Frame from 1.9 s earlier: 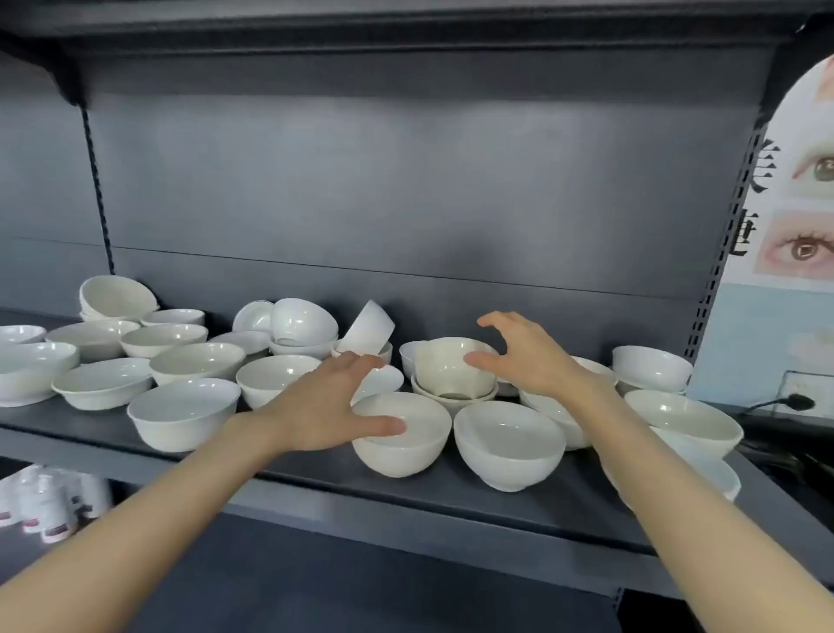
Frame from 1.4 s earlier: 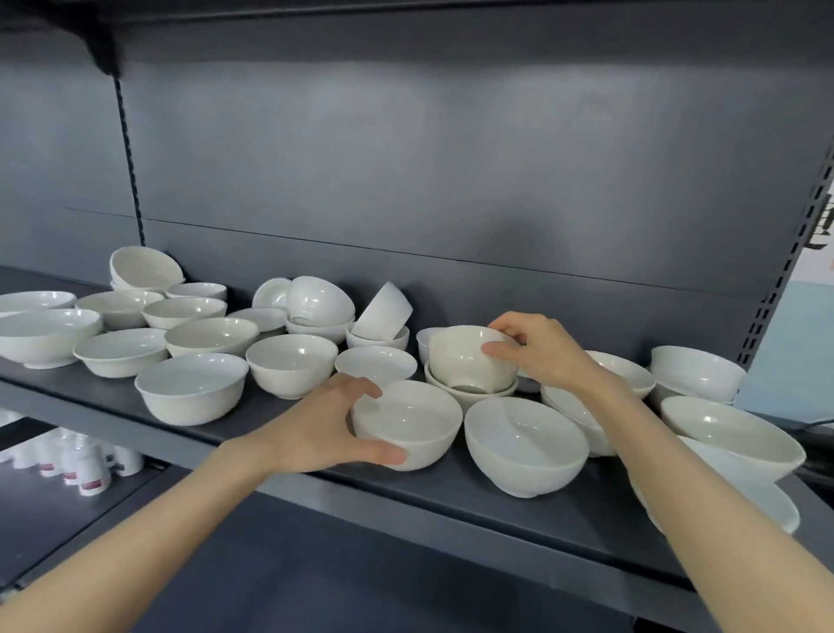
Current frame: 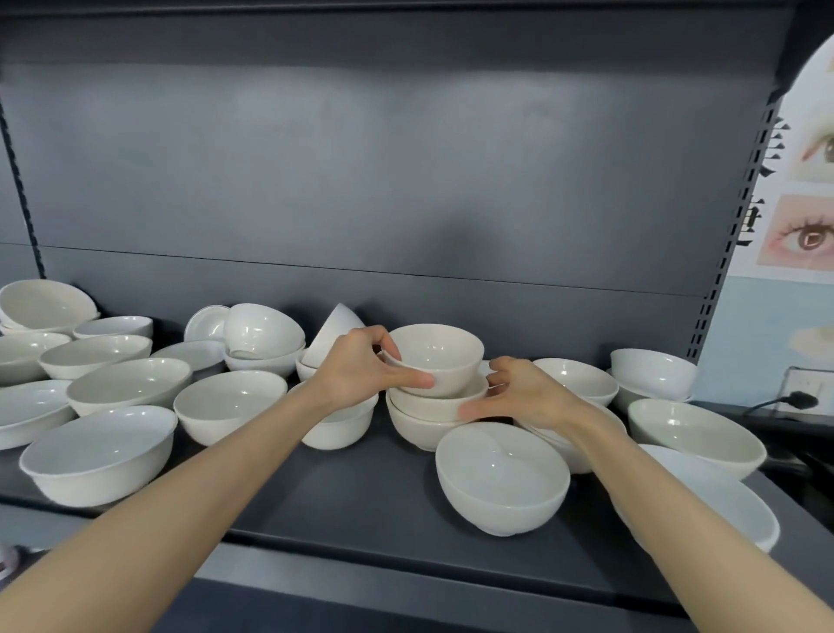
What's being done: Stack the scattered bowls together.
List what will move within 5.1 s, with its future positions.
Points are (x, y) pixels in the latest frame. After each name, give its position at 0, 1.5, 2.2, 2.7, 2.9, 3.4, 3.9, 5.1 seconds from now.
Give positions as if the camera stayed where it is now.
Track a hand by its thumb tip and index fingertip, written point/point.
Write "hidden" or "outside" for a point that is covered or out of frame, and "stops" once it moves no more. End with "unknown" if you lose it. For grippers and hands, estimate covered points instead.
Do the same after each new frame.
cream bowl: (434, 358) (439, 378) (437, 378) (437, 378) (437, 378) (436, 377) (435, 367) (583, 355)
cream bowl: (435, 401) (439, 407) (438, 407) (436, 407) (435, 407) (434, 405) (432, 396) (579, 387)
cream bowl: (425, 429) (425, 429) (425, 429) (425, 429) (425, 429) (429, 430) (431, 422) (592, 415)
left hand: (434, 381)/(396, 362) (427, 405)/(405, 381) (431, 401)/(408, 377) (409, 409)/(385, 404) (418, 413)/(389, 443) (422, 412)/(422, 406) (424, 409)/(421, 406) (575, 418)/(543, 389)
right hand: (456, 420)/(473, 381) (459, 422)/(464, 384) (458, 417)/(467, 388) (446, 402)/(473, 352) (442, 400)/(464, 369) (439, 402)/(456, 383) (445, 391)/(456, 370) (602, 380)/(604, 350)

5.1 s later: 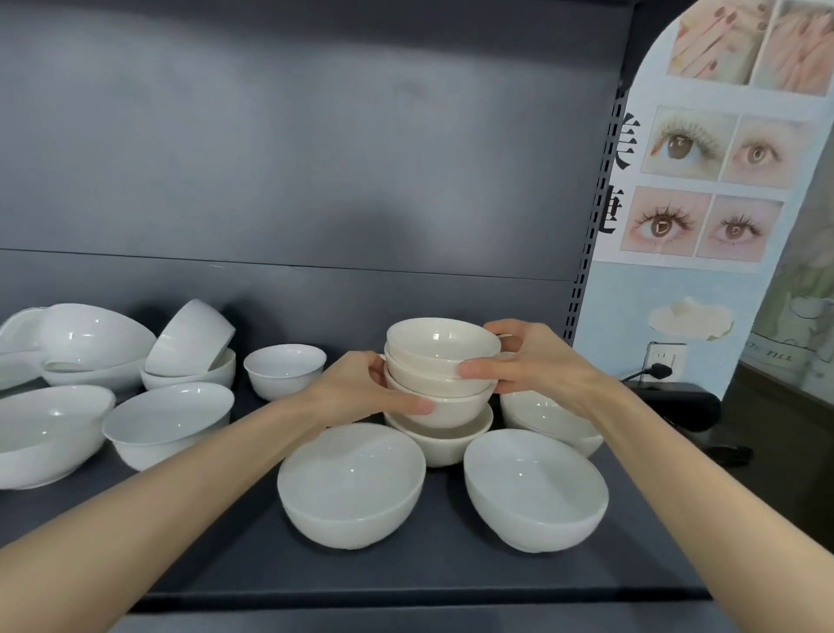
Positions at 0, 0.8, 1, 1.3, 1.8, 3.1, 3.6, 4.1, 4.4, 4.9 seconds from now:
cream bowl: (442, 345) (444, 367) (444, 367) (442, 368) (442, 368) (460, 289) (458, 308) (458, 316) (457, 317) (442, 319)
cream bowl: (439, 378) (441, 402) (441, 403) (439, 404) (439, 404) (457, 318) (453, 334) (454, 342) (453, 342) (438, 345)
cream bowl: (440, 409) (444, 426) (444, 427) (442, 426) (442, 426) (457, 337) (452, 352) (452, 360) (452, 361) (437, 363)
cream bowl: (440, 441) (440, 441) (440, 441) (440, 441) (441, 449) (456, 355) (448, 368) (448, 374) (448, 375) (433, 376)
left hand: (434, 411)/(411, 383) (435, 429)/(408, 416) (436, 432)/(411, 417) (442, 448)/(428, 413) (440, 448)/(442, 393) (443, 348)/(446, 318) (432, 360)/(439, 334) (431, 366)/(438, 341) (431, 366)/(438, 339) (416, 368)/(420, 346)
right hand: (458, 369)/(468, 338) (462, 397)/(466, 357) (460, 397)/(466, 358) (460, 398)/(470, 347) (460, 400)/(464, 359) (470, 311)/(484, 284) (456, 325)/(481, 302) (453, 330)/(481, 314) (455, 333)/(480, 315) (439, 333)/(461, 316)

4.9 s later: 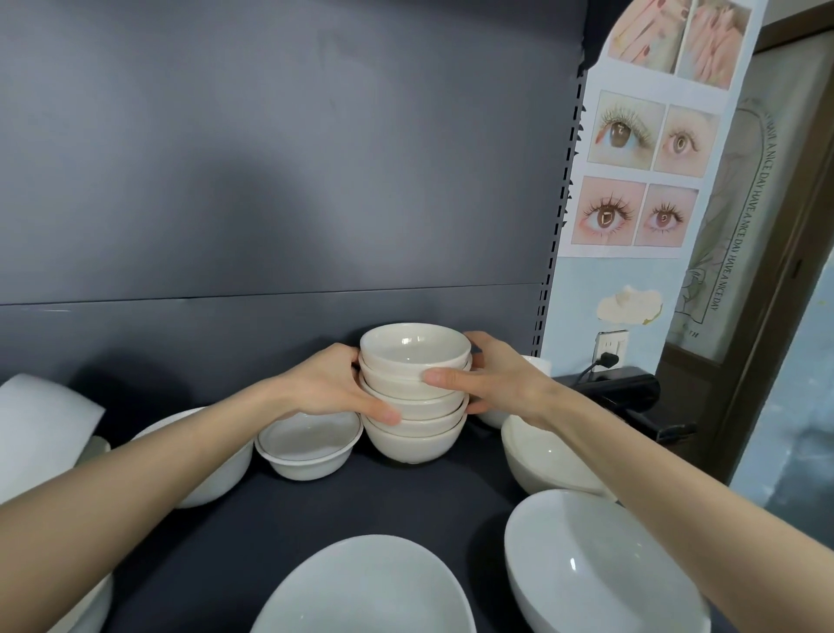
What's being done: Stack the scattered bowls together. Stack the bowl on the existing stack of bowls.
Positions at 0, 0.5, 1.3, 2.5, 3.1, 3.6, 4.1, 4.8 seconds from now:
cream bowl: (414, 426) (415, 427) (431, 422) stops
cream bowl: (551, 459) (551, 459) (551, 459) (568, 456) (574, 372) (455, 302) (423, 327) (423, 333)
left hand: (393, 421)/(393, 390) (399, 426)/(400, 386) (447, 348)/(431, 322) (574, 450)/(509, 441) (632, 381)/(526, 334) (456, 301)/(412, 277) (405, 333)/(381, 304) (410, 339)/(393, 329)
right hand: (422, 374)/(436, 342) (423, 380)/(441, 343) (529, 350)/(531, 314) (635, 484)/(608, 442) (624, 380)/(613, 352) (502, 313)/(493, 284) (461, 366)/(449, 312) (452, 371)/(447, 319)

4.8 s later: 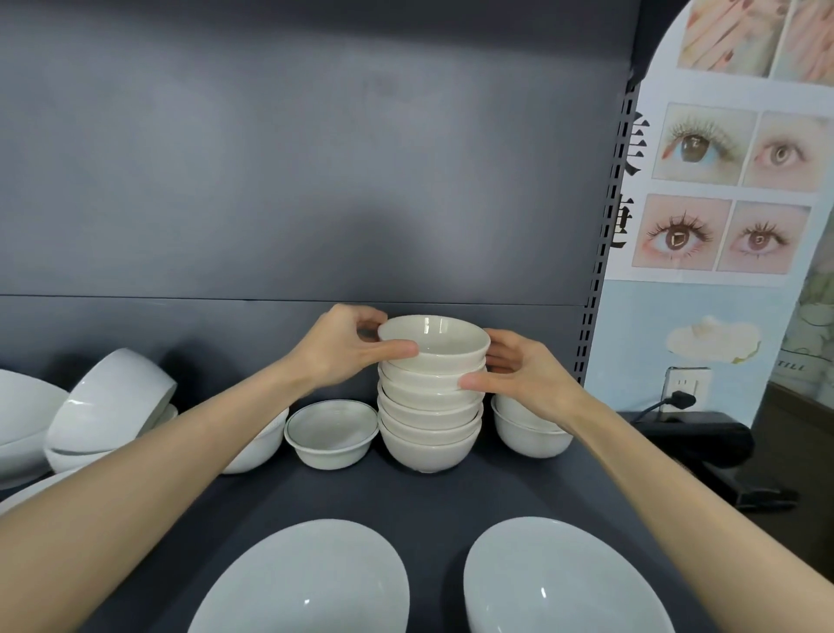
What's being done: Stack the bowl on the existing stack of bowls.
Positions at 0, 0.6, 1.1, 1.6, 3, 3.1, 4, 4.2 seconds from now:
white footed bowl: (563, 582) (563, 582) (563, 582) (563, 582) (563, 582) (563, 582) (554, 611) (554, 609)
left hand: (417, 347)/(399, 336) (417, 339)/(402, 328) (415, 342)/(401, 319) (422, 346)/(407, 344) (512, 569)/(458, 467) outside/(474, 529) outside/(500, 613) outside/(506, 620)
right hand: (461, 384)/(466, 334) (459, 377)/(464, 332) (461, 378)/(464, 332) (459, 378)/(466, 332) (632, 501)/(614, 426) (656, 559)/(632, 467) outside/(606, 555) outside/(608, 585)

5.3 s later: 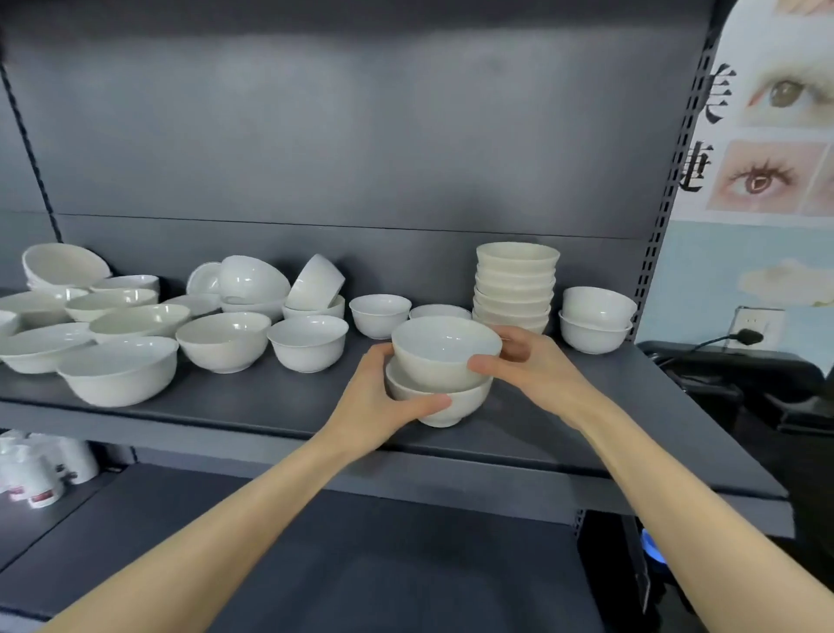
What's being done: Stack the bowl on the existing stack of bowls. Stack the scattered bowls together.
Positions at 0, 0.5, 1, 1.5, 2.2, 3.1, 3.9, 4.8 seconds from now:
white footed bowl: (446, 351) (431, 339) (418, 330) (417, 330) (418, 330) (409, 330) stops
white footed bowl: (439, 398) (433, 384) (422, 368) stops
left hand: (448, 399)/(409, 345) (425, 387)/(402, 340) (412, 367)/(393, 324) (409, 365)/(394, 320) (409, 369)/(394, 324) (175, 302)/(179, 249) outside/(15, 282) (96, 335)/(116, 332)
right hand: (467, 360)/(469, 332) (442, 352)/(450, 323) (430, 338)/(441, 315) (434, 336)/(446, 311) (430, 336)/(442, 315) (280, 298)/(292, 252) (122, 322)/(158, 278) (193, 314)/(231, 299)

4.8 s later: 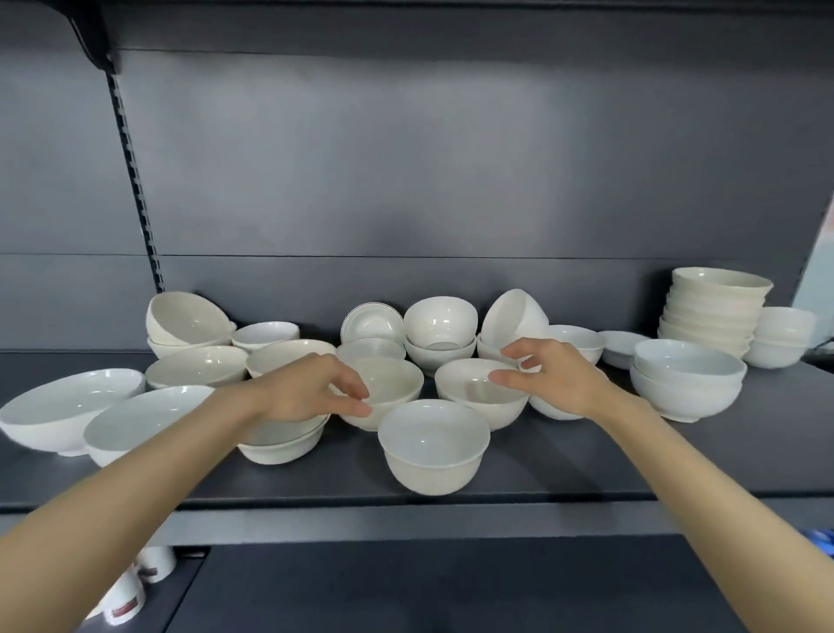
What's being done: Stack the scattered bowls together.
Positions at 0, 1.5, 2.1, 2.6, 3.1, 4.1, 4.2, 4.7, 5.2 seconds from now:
cream bowl with handle: (382, 389) (486, 361) (489, 370) (488, 368) (482, 369) (464, 327) (452, 319) (318, 297) (299, 316)
off-white bowl: (481, 393) (486, 408) (489, 410) (490, 411) (486, 408) (466, 369) (453, 362) (321, 341) (293, 354)
left hand: (370, 410)/(370, 401) (473, 373)/(445, 380) (477, 386)/(472, 398) (477, 393)/(484, 373) (469, 399)/(449, 381) (453, 363)/(435, 341) (441, 357)/(425, 333) (294, 330)/(288, 308) (251, 350)/(257, 329)
right hand: (489, 373)/(497, 350) (512, 401)/(523, 359) (510, 403)/(523, 360) (507, 404)/(519, 362) (498, 410)/(513, 345) (492, 365)/(500, 296) (479, 358)/(488, 291) (331, 338)/(349, 289) (297, 353)/(317, 311)

